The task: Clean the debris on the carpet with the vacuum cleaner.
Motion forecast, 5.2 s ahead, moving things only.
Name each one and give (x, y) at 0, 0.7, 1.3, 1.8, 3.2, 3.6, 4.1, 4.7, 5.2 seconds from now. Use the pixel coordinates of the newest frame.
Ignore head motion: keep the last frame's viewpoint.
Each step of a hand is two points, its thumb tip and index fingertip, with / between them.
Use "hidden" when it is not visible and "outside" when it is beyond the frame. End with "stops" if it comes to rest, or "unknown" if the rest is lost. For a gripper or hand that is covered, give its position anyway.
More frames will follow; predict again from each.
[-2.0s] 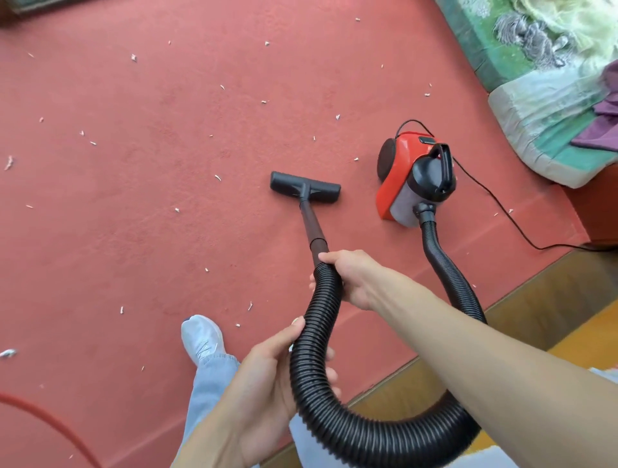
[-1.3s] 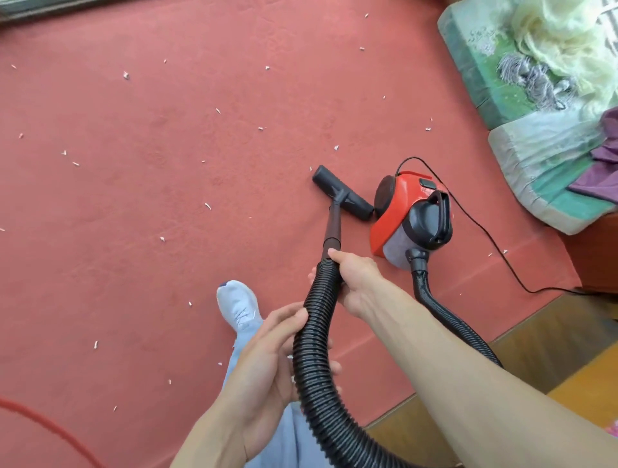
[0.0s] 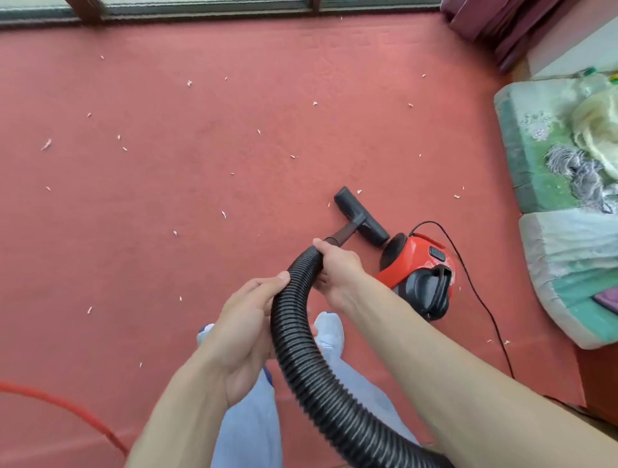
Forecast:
red and black vacuum cleaner with ribbed hose and floor nozzle: (299, 278) (283, 349) (290, 324) (324, 296) (120, 364) (186, 196) (197, 207) (199, 187) (170, 182)
left hand: (292, 274)/(299, 289) (259, 372)/(278, 364) (274, 359)/(271, 332) (316, 323)/(306, 303) unknown
right hand: (309, 242)/(312, 253) (288, 299)/(290, 304) (305, 267)/(310, 274) (327, 251)/(335, 260) (168, 212)/(215, 224) (204, 168)/(221, 172) (205, 182)/(227, 201) (220, 172)/(216, 183) (194, 165)/(190, 176)

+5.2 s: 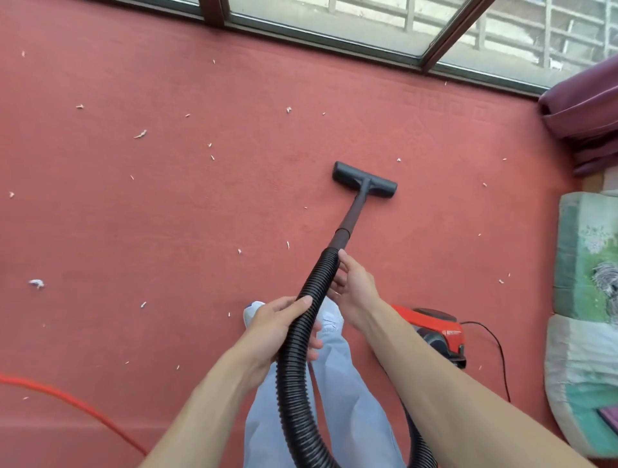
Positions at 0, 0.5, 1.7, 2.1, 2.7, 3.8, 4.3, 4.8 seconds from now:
red and black vacuum cleaner with ribbed hose and floor nozzle: (322, 275) (332, 305) (377, 269) (388, 261) (416, 246) (396, 281) (356, 426) (342, 444)
left hand: (314, 301)/(317, 308) (331, 346)/(317, 349) (375, 283)/(363, 296) (386, 269)/(372, 287) (424, 248)/(406, 260) (399, 297)/(384, 312) outside outside
right hand: (334, 252)/(328, 262) (327, 283)/(325, 289) (386, 234)/(374, 240) (399, 233)/(387, 239) (420, 223)/(413, 228) (398, 250)/(389, 257) (345, 380)/(343, 380) (324, 391)/(326, 386)

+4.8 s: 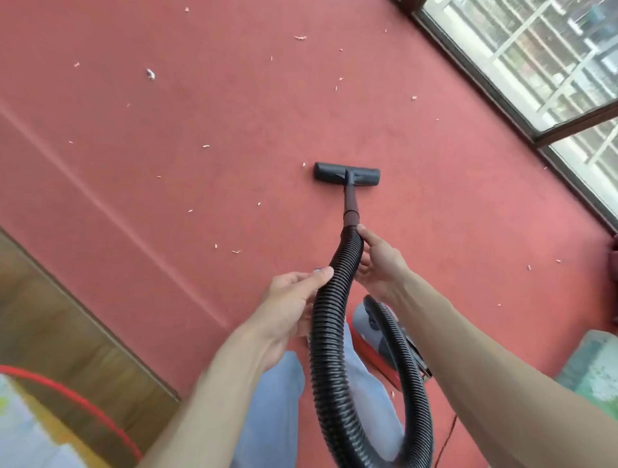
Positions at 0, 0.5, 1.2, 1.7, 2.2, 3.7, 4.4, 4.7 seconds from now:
red and black vacuum cleaner with ribbed hose and floor nozzle: (346, 261) (368, 242) (381, 221) (509, 114) (548, 98) (416, 37) (509, 16) (496, 28)
left hand: (338, 270)/(334, 287) (361, 248)/(353, 256) (376, 217)/(374, 225) (589, 61)/(549, 70) outside/(606, 47) outside outside outside/(495, 11)
right hand: (351, 227)/(345, 238) (372, 213)/(359, 224) (393, 200)/(380, 212) (491, 127)/(454, 150) (520, 100)/(491, 125) (420, 44)/(405, 74) (508, 24)/(489, 40) (496, 40)/(479, 52)

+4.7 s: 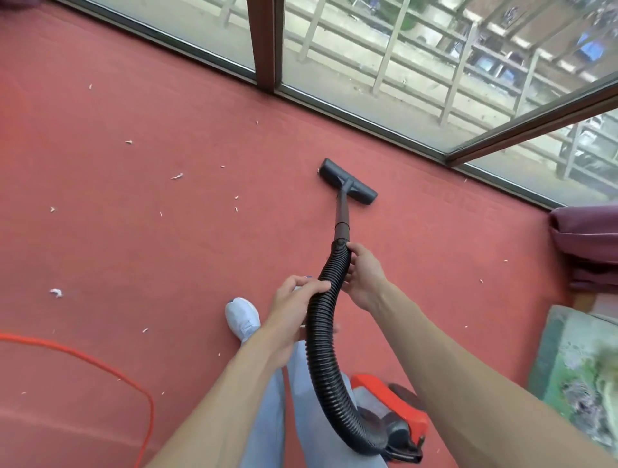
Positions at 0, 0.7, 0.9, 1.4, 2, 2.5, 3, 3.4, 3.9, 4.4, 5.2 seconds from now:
red and black vacuum cleaner with ribbed hose and floor nozzle: (334, 270) (289, 257) (274, 273) (269, 254) (216, 223) (229, 235) (205, 252) (233, 306) (237, 347) (232, 378) outside
left hand: (333, 288)/(321, 291) (278, 273)/(278, 280) (258, 301)/(253, 302) (258, 272)/(256, 278) (200, 243)/(209, 247) (203, 252)/(210, 272) (192, 272)/(196, 278) (214, 342)/(237, 345) (223, 381)/(245, 383) (211, 416)/(236, 418) outside
right hand: (344, 247)/(335, 253) (296, 229)/(298, 237) (282, 248)/(285, 256) (270, 223)/(270, 232) (215, 190)/(213, 197) (229, 210)/(230, 218) (206, 222)/(208, 232) (229, 277)/(238, 281) (226, 313)/(237, 313) (228, 341)/(237, 340) outside

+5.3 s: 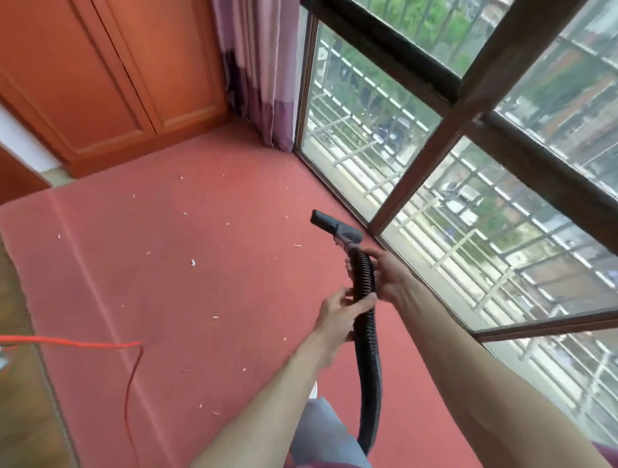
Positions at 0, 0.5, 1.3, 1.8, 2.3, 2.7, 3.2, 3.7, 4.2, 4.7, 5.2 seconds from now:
red and black vacuum cleaner with ribbed hose and floor nozzle: (363, 280) (396, 201) (310, 270) (290, 271) (291, 258) (286, 255) (284, 257) (281, 250) (285, 243) (288, 228) (287, 219)
left hand: (377, 298)/(371, 299) (409, 223)/(402, 220) (304, 268)/(311, 278) (283, 269)/(289, 279) (286, 260)/(292, 267) (285, 253)/(292, 265) (279, 256)/(287, 271) (273, 246)/(282, 259) (276, 242)/(281, 250) (284, 228)/(286, 233) (283, 222)/(284, 226)
right hand: (355, 250)/(348, 258) (387, 167)/(378, 177) (310, 258)/(312, 269) (291, 263)/(293, 273) (286, 247)/(291, 261) (283, 247)/(286, 255) (283, 250)/(283, 257) (283, 241)/(280, 251) (286, 233)/(288, 242) (288, 218)/(288, 225) (291, 211)/(286, 215)

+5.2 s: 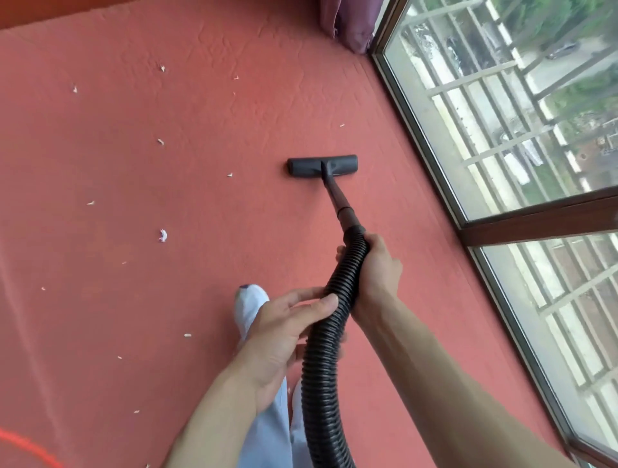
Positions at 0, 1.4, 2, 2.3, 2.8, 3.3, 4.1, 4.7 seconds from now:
red and black vacuum cleaner with ribbed hose and floor nozzle: (348, 270) (321, 224) (323, 173) (322, 226) (285, 436) outside outside hidden
left hand: (338, 303)/(338, 298) (316, 245)/(317, 244) (323, 185)/(316, 185) (316, 243)/(311, 250) outside outside outside unknown
right hand: (360, 237)/(344, 245) (330, 194)/(323, 211) (328, 148)/(324, 158) (328, 197)/(319, 209) (286, 357)/(291, 360) outside outside unknown

